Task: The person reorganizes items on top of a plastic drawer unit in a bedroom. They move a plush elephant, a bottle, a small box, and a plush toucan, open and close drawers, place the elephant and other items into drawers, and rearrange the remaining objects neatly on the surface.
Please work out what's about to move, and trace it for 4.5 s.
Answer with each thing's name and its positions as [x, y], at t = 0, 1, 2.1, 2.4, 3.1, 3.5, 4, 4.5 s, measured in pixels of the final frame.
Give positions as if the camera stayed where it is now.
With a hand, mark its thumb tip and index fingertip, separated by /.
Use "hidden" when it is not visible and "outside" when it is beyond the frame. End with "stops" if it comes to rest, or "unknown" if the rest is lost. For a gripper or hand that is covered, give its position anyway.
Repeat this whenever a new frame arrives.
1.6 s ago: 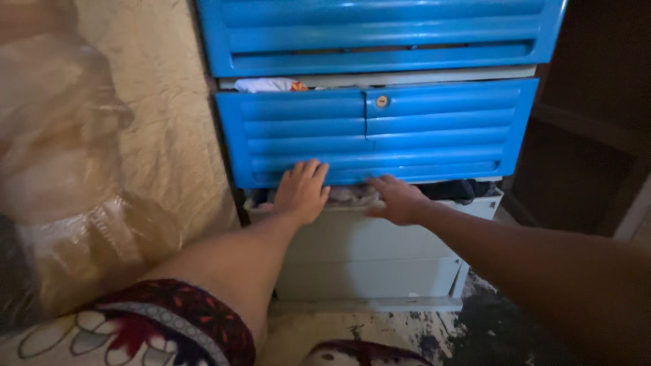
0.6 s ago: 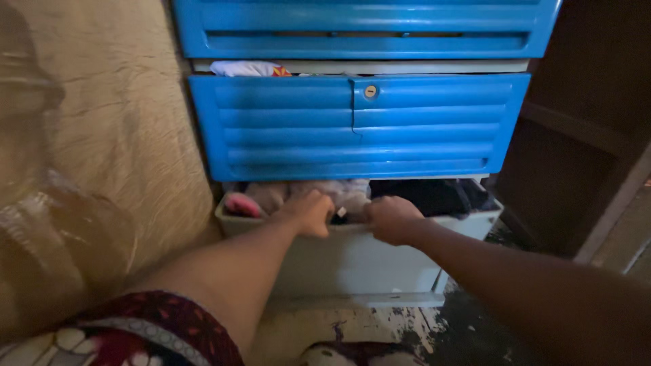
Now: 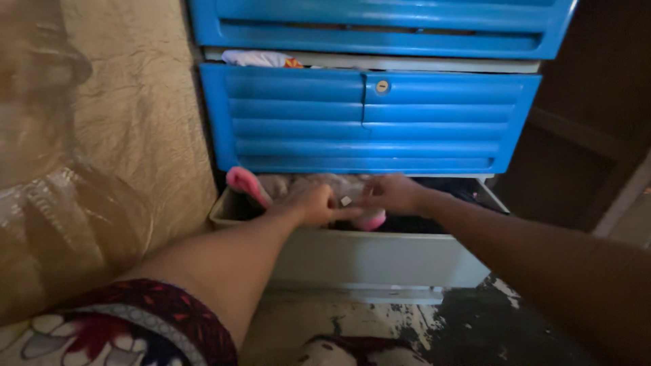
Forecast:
grey and pink plush elephant: [315, 195] [314, 198] [342, 190] [366, 140] [402, 130] [372, 121] [352, 123] [341, 108]
wide grey plastic drawer: [361, 254] [361, 254] [361, 254] [361, 254] [361, 254] [361, 254] [367, 279] [362, 258]
left hand: [349, 219]/[327, 219] [312, 210]/[305, 183] [409, 149]/[395, 126] [408, 113]/[388, 44] [365, 154]/[368, 142] [333, 151]/[333, 134] [319, 147]/[317, 134] [309, 127]/[316, 122]
right hand: [360, 205]/[364, 199] [346, 207]/[347, 191] [370, 165]/[382, 152] [401, 136]/[409, 112] [431, 137]/[408, 131] [387, 165]/[398, 146] [367, 272]/[389, 203] [361, 229]/[376, 174]

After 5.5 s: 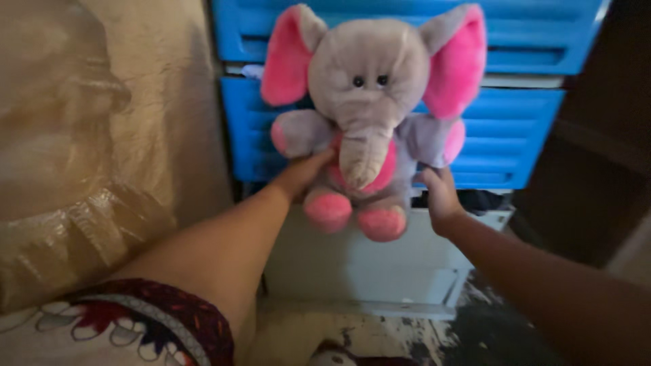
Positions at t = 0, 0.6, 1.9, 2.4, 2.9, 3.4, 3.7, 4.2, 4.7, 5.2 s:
grey and pink plush elephant: [366, 122] [420, 106] outside outside outside outside outside outside outside outside
left hand: [333, 148]/[342, 145] [374, 137]/[377, 147] outside outside outside outside outside outside outside outside
right hand: [416, 171]/[417, 149] [446, 189]/[441, 185] outside outside outside outside outside outside outside outside

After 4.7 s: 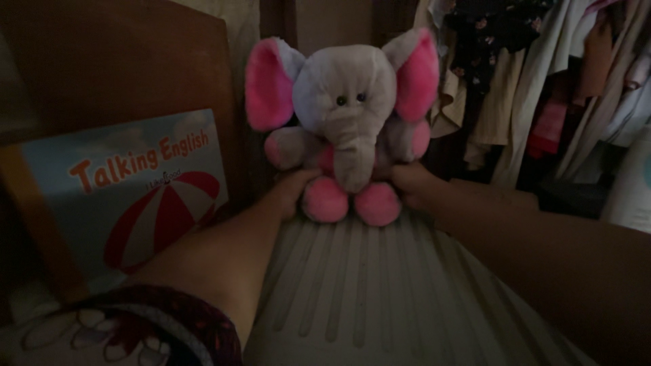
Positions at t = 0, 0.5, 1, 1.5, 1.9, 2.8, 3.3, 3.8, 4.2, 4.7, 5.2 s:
small brown perforated box: [493, 196] [493, 196] [493, 196] [493, 196] [481, 195] [457, 193] [462, 196] [463, 196] [474, 210] stops
left hand: [320, 171]/[328, 172] [319, 164]/[325, 165] [314, 154]/[321, 160] [357, 139]/[322, 124] [447, 164]/[411, 145] [451, 192]/[410, 170] [439, 197]/[404, 169] [443, 198]/[414, 169] [430, 196]/[407, 133] [410, 147]/[388, 79] [398, 210]/[389, 131]
right hand: [371, 174]/[371, 156] [371, 165]/[377, 141] [378, 171]/[379, 154] [407, 192]/[415, 159] [476, 205]/[494, 172] [462, 220]/[472, 175] [470, 216]/[477, 175] [478, 212]/[483, 172] [519, 219]/[534, 160] outside outside

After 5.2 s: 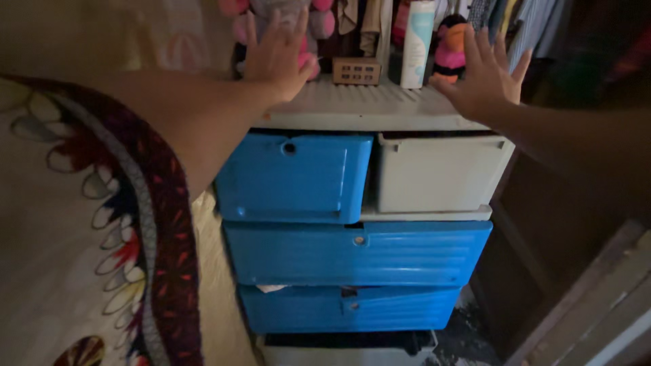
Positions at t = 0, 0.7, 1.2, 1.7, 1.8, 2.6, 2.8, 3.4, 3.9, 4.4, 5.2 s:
left hand: [311, 59]/[303, 12] [326, 39]/outside [329, 83]/[311, 58] [322, 52]/[303, 25] [322, 40]/[303, 11] [343, 44]/[330, 46] [346, 50]/[334, 55] [388, 3]/[378, 11] [375, 26]/[366, 31] [350, 28]/[341, 29] [300, 35]/[291, 39]
right hand: [432, 82]/[470, 27] [443, 80]/[483, 26] [419, 103]/[442, 64] [420, 73]/[444, 31] [426, 64]/[449, 22] [414, 65]/[419, 62] [384, 66]/[393, 64] [384, 81]/[386, 77] [343, 103]/[350, 104] [339, 97]/[341, 102] [380, 92]/[313, 79]

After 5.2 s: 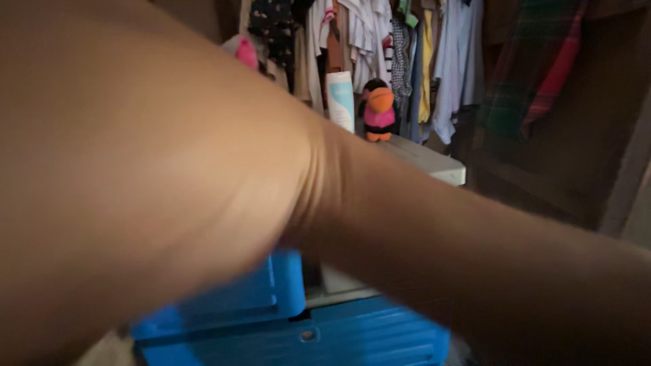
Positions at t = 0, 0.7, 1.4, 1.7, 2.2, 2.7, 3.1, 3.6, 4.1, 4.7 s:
plush toucan with orange beak: [378, 110] [378, 110] [378, 110] [378, 110] [378, 110] [381, 109] [380, 109] [402, 101] [378, 133] [355, 137]
small grey plastic drawer: [341, 282] [341, 282] [341, 282] [341, 282] [341, 282] [341, 282] [341, 282] [341, 282] [341, 282] [390, 259]
left hand: [220, 112]/[213, 116] [301, 76]/[296, 78] [293, 139]/[286, 113] [311, 142]/[303, 122] [353, 107]/[342, 82] [359, 121]/[354, 100] [347, 126]/[344, 107] [402, 116]/[361, 66] [385, 129]/[330, 80] [353, 139]/[316, 81]
right hand: [149, 237]/[62, 224] [309, 163]/[303, 130] [329, 174]/[348, 118] [358, 173]/[381, 123] [390, 132]/[408, 87] [368, 124]/[383, 75] [368, 110]/[378, 91] [383, 77]/[404, 58] [392, 152]/[405, 135] [369, 225]/[375, 197]

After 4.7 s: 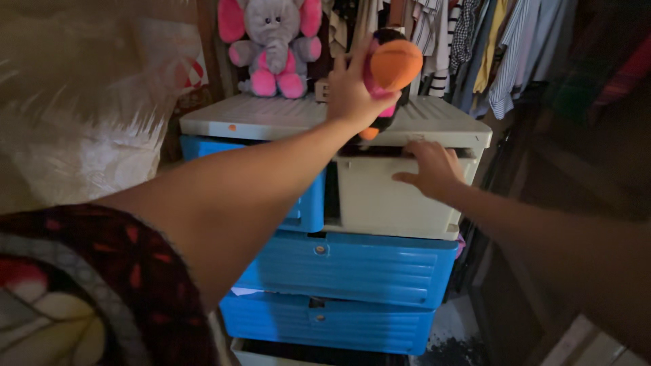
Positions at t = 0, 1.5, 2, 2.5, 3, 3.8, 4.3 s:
plush toucan with orange beak: [387, 83] [404, 174] [402, 175] [408, 174] [395, 171] stops
small grey plastic drawer: [397, 193] [409, 228] [409, 227] [409, 228] [417, 226] stops
left hand: [395, 94]/[369, 33] [394, 193]/[421, 166] [395, 185]/[406, 168] [400, 155]/[404, 155] [397, 106]/[390, 104] [383, 25]/[369, 27] [399, 38]/[388, 35]
right hand: [396, 177]/[408, 154] [434, 188]/[431, 178] [441, 184]/[437, 176] [446, 177]/[434, 171] [427, 99]/[433, 100] [409, 49]/[426, 40] [391, 65]/[408, 45]

